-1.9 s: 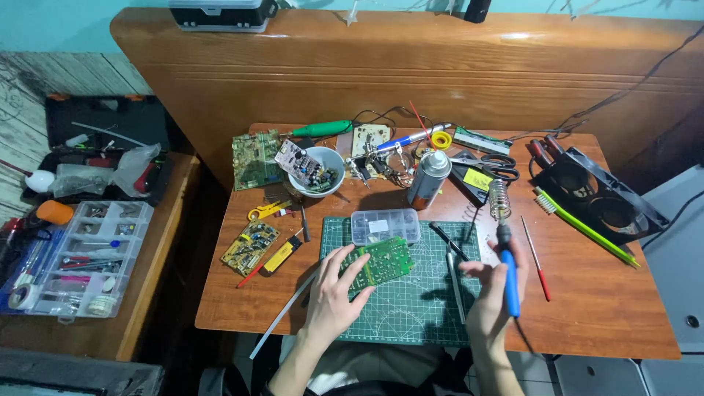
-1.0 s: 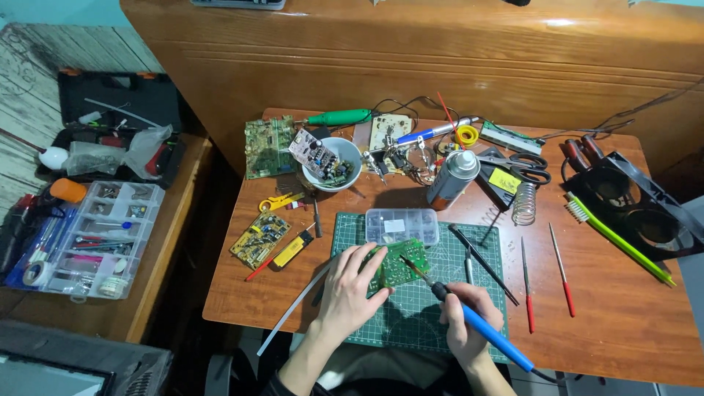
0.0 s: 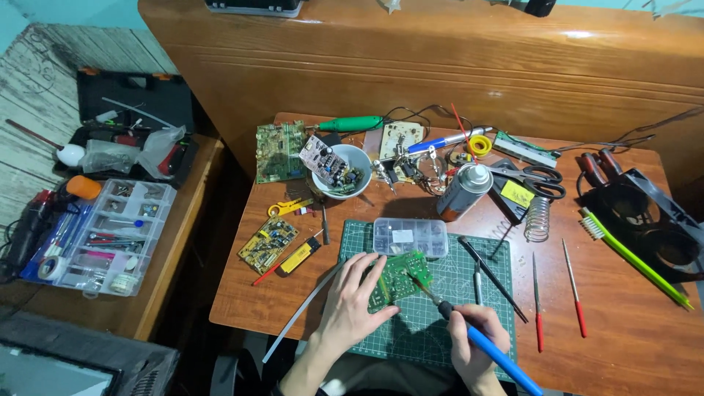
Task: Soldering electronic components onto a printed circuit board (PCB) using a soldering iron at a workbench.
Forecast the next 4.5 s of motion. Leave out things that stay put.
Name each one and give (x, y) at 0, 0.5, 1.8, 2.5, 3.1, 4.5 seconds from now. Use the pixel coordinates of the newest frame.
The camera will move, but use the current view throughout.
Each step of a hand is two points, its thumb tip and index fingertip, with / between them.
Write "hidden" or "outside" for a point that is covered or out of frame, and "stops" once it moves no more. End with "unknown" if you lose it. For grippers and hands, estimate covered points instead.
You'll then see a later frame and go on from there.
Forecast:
blue soldering iron: (470, 329) (460, 333) (457, 339) stops
right hand: (456, 313)/(458, 310) (445, 314)/(449, 319) (443, 319)/(450, 332) (440, 319)/(445, 329) (448, 318)/(453, 326) (441, 322)/(447, 327)

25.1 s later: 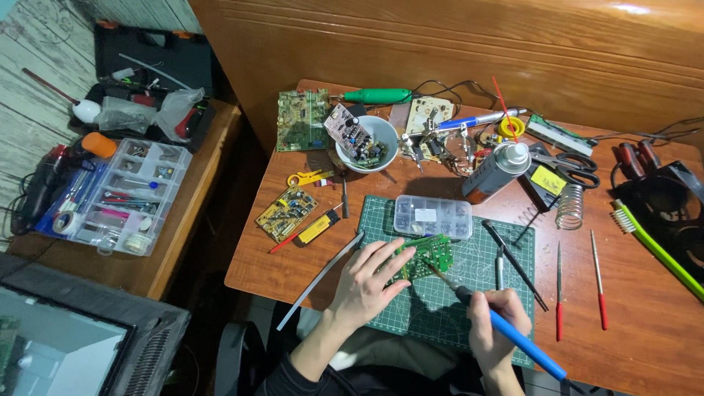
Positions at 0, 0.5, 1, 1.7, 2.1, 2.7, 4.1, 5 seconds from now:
blue soldering iron: (491, 316) (488, 316) (485, 317) (479, 319) (479, 319) (479, 320) (477, 320) (470, 321)
right hand: (481, 291)/(480, 305) (477, 292)/(478, 304) (472, 295)/(476, 305) (466, 296)/(470, 304) (466, 298)/(471, 307) (466, 297)/(469, 305) (465, 296)/(467, 306) (455, 301)/(459, 305)

